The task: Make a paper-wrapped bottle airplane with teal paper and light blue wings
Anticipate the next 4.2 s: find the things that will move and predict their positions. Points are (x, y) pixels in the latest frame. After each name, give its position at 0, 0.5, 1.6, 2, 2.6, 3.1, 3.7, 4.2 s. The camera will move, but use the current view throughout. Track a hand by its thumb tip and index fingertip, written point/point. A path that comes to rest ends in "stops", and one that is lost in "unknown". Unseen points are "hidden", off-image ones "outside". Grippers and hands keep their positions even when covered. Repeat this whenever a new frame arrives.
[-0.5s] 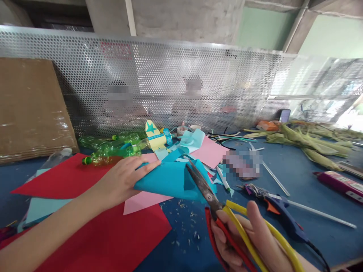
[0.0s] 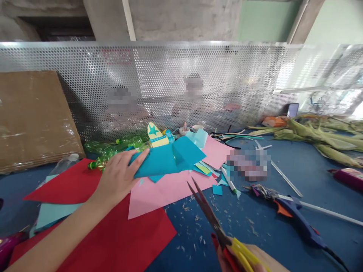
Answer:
red and yellow scissors: (213, 212) (202, 211) (199, 204) (200, 203) (203, 202) (209, 214) (202, 203) (202, 198)
left hand: (141, 168)/(147, 151) (135, 164)/(147, 147) (133, 166)/(149, 150) (139, 169)/(150, 153) (145, 172)/(149, 152) (146, 172)/(142, 150) (147, 175)/(142, 152) (147, 177)/(145, 154)

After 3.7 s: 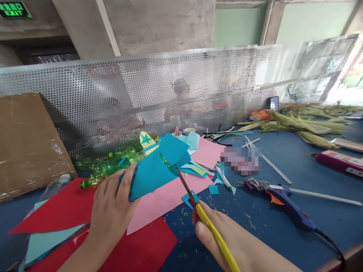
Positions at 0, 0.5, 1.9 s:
green bottle wrapped in teal paper: (149, 175) (151, 177) (157, 185)
red and yellow scissors: (197, 207) (197, 203) (206, 205)
left hand: (142, 187)/(134, 164) (142, 189)/(136, 166) (153, 199)/(145, 171)
right hand: (195, 223)/(190, 227) (191, 218)/(200, 229) (209, 232)/(210, 227)

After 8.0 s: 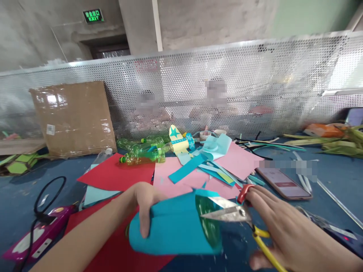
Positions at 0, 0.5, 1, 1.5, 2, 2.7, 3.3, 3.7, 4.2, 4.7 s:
green bottle wrapped in teal paper: (171, 225) (175, 152) (176, 148) (182, 153) (186, 157) (187, 157) (187, 158) (188, 159) (191, 168) (190, 163)
red and yellow scissors: (245, 215) (235, 215) (226, 215) (226, 204) (225, 201) (227, 202) (229, 201) (232, 202) (231, 199) (232, 203)
long teal paper offcut: hidden (207, 170) (213, 191) (215, 202) (213, 206) (228, 197) stops
left hand: (144, 249)/(181, 231) (167, 160)/(171, 139) (163, 154)/(169, 136) (163, 158)/(178, 140) (167, 162)/(184, 145) (168, 162)/(182, 143) (176, 166)/(178, 144) (179, 168)/(177, 144) (181, 174)/(183, 153) (181, 171)/(180, 149)

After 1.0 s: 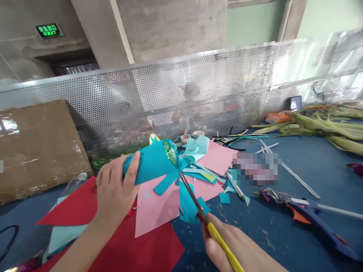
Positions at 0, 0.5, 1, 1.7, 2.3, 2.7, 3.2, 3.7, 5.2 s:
green bottle wrapped in teal paper: (150, 162) (157, 166) (162, 170) (161, 170) (164, 170) (164, 171) (170, 179) stops
red and yellow scissors: (205, 221) (203, 210) (203, 206) (205, 206) (209, 204) (210, 205) (210, 201) (212, 205) (213, 205)
long teal paper offcut: (188, 200) (191, 212) (189, 216) (201, 204) stops
left hand: (139, 171)/(138, 153) (139, 176)/(148, 156) (144, 179)/(154, 159) (144, 179)/(151, 158) (155, 181)/(150, 159) (158, 182)/(149, 159) (162, 187)/(158, 166) (161, 185)/(154, 163) (163, 186)/(156, 163)
right hand: (203, 240)/(198, 241) (198, 214)/(199, 234) (196, 203)/(198, 228) (194, 209)/(202, 229) (196, 216)/(205, 218) (199, 217)/(211, 224) (199, 214)/(209, 214) (203, 221)/(207, 222) (203, 225)/(211, 221)

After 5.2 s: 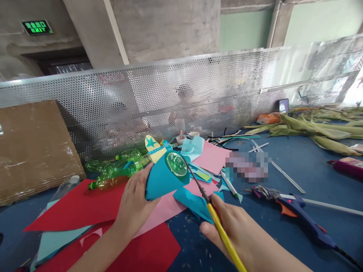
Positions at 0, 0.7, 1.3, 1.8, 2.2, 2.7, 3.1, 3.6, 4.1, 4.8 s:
green bottle wrapped in teal paper: (166, 177) (167, 180) (167, 182) (167, 185) (167, 184) (164, 181) (165, 182) (169, 192) (170, 194) (159, 200)
red and yellow scissors: (208, 203) (215, 199) (219, 196) (219, 193) (221, 198) (228, 198) (228, 205) (223, 199) (227, 203) (220, 186)
left hand: (159, 186)/(152, 164) (163, 193)/(155, 166) (164, 198)/(161, 167) (165, 204)/(164, 170) (166, 204)/(165, 171) (164, 202)/(159, 170) (163, 203)/(159, 170) (168, 215)/(167, 175) (164, 225)/(168, 180) (156, 228)/(166, 207)
right hand: (199, 222)/(206, 219) (204, 222)/(216, 207) (209, 223)/(224, 208) (209, 222)/(218, 196) (213, 227)/(216, 194) (219, 229)/(227, 208) (226, 237)/(228, 221) (215, 236)/(222, 207) (217, 239)/(230, 215) (210, 195)/(224, 198)

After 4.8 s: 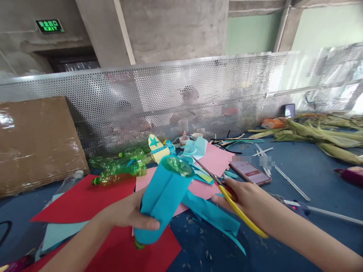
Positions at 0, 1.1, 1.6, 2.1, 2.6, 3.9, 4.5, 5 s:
green bottle wrapped in teal paper: (162, 198) (169, 224) (176, 216) (176, 216) (177, 213) (194, 195) (179, 181) (184, 197)
red and yellow scissors: (222, 187) (206, 189) stops
left hand: (159, 225)/(169, 205) (163, 240)/(181, 197) (178, 245)/(184, 198) (174, 231)/(175, 220) (173, 225)/(170, 198) (190, 170)/(190, 169) (182, 162)/(181, 162) (189, 175)/(190, 174)
right hand: (213, 196)/(226, 200) (194, 225)/(181, 219) (196, 219)/(192, 224) (192, 211)/(194, 219) (192, 205)/(190, 202) (208, 218)/(205, 197) (286, 211)/(308, 224) unknown

